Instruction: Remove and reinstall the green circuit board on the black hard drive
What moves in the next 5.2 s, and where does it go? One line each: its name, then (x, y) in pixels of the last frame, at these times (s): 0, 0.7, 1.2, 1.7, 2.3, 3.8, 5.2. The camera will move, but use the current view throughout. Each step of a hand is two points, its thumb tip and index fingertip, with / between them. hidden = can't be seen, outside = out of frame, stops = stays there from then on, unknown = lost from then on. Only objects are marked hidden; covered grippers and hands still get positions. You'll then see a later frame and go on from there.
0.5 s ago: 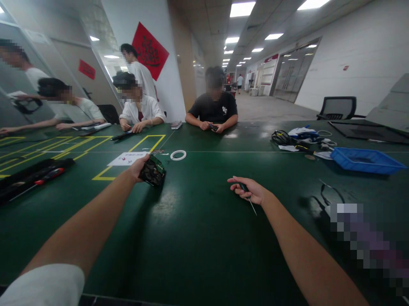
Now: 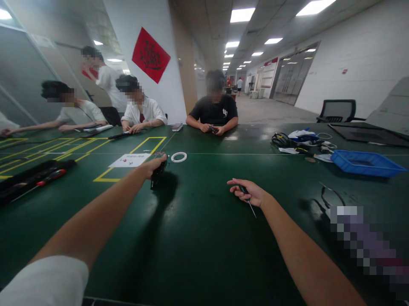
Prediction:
black hard drive: (158, 173) (153, 177) (221, 201) (237, 203) stops
green circuit board: (161, 172) (175, 174) (175, 174) (175, 174) (175, 174) hidden (173, 170)
dark green-handled screwdriver: (245, 193) (245, 193) (250, 195) (268, 192) stops
left hand: (166, 155)/(166, 163) (154, 158)/(163, 168) (221, 174)/(223, 188) (231, 171)/(227, 177) (204, 170)/(204, 171) unknown
right hand: (234, 180)/(230, 182) (234, 183)/(232, 180) (237, 180)/(234, 179) (259, 175)/(258, 174) stops

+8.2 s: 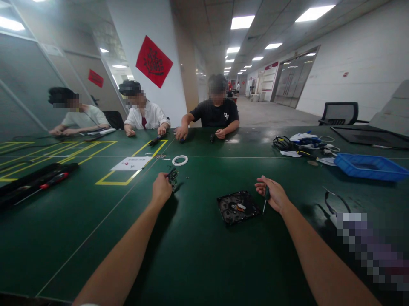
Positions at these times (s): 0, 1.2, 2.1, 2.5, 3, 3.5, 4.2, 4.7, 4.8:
black hard drive: (238, 207) (236, 203) (228, 195) stops
green circuit board: (172, 178) (256, 184) (238, 193) (237, 192) (237, 193) (236, 194) stops
dark green-handled screwdriver: (267, 196) (271, 202) (257, 214) (257, 215) (258, 215) (258, 217) (258, 218) (256, 212) (258, 209)
left hand: (168, 178)/(168, 175) (235, 221)/(227, 188) (237, 218)/(235, 195) (241, 223)/(240, 203) (233, 209)/(234, 197) (185, 178)/(185, 177) (189, 176)/(190, 177) (194, 175)/(195, 173) (204, 177)/(205, 176)
right hand: (261, 178)/(259, 179) (259, 183)/(264, 184) (238, 194)/(240, 180) (236, 196)/(238, 182) (236, 193)/(240, 184) (236, 191)/(240, 182) (234, 192)/(239, 183) (241, 188)/(243, 186) (244, 188)/(246, 187)

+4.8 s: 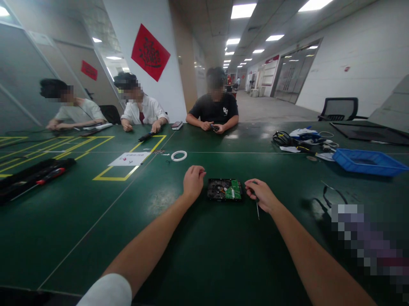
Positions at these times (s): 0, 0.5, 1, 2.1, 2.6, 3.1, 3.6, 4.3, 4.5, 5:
dark green-handled screwdriver: (257, 203) (255, 211) (253, 209) (252, 202) (253, 200) (255, 206) (252, 198) (254, 205) (258, 200) (246, 180)
left hand: (203, 172)/(204, 171) (232, 189)/(233, 190) (233, 192)/(232, 192) (235, 197)/(239, 195) (233, 196)/(238, 194) (232, 192)/(235, 190) (233, 190)/(236, 189) (236, 191)/(237, 191) (239, 200)/(240, 190) (239, 203)/(239, 192)
right hand: (244, 183)/(245, 182) (235, 191)/(235, 190) (236, 190)/(235, 191) (239, 196)/(239, 196) (240, 195)/(239, 195) (238, 190)/(236, 188) (236, 186)/(237, 188) (239, 187)/(240, 189) (243, 185)/(246, 187) (241, 179)/(241, 180)

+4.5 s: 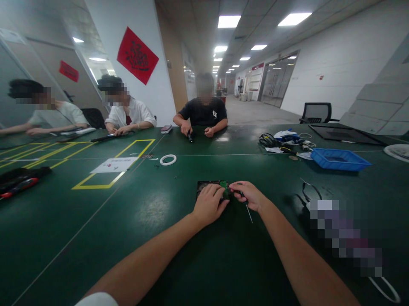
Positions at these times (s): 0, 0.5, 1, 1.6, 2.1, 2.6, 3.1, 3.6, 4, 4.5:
dark green-handled screwdriver: (244, 199) (233, 181) hidden hidden hidden hidden hidden hidden hidden (225, 183)
right hand: (230, 186)/(233, 187) (229, 180)/(229, 181) (224, 181)/(224, 181) (224, 181)/(225, 181) (224, 181)/(225, 181) (224, 182)/(225, 180) (224, 181)/(225, 180) (225, 181)/(225, 182) (223, 182)/(224, 181) (224, 184)/(224, 185)

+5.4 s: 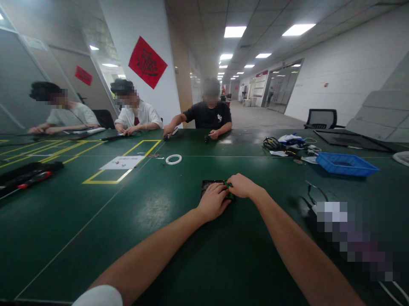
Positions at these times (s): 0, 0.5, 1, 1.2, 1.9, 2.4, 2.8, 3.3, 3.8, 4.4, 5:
dark green-handled screwdriver: (229, 184) (234, 175) (239, 166) (243, 169) (236, 169) (237, 167) (237, 168) (236, 167) (236, 166) (235, 167) (232, 165)
right hand: (230, 187)/(228, 187) (232, 175)/(232, 175) (235, 167)/(236, 157) (238, 171)/(243, 157) (231, 172)/(241, 157) (231, 171)/(241, 157) (231, 172)/(240, 157) (233, 169)/(238, 156) (232, 168)/(239, 157) (231, 168)/(235, 158) (229, 167)/(234, 157)

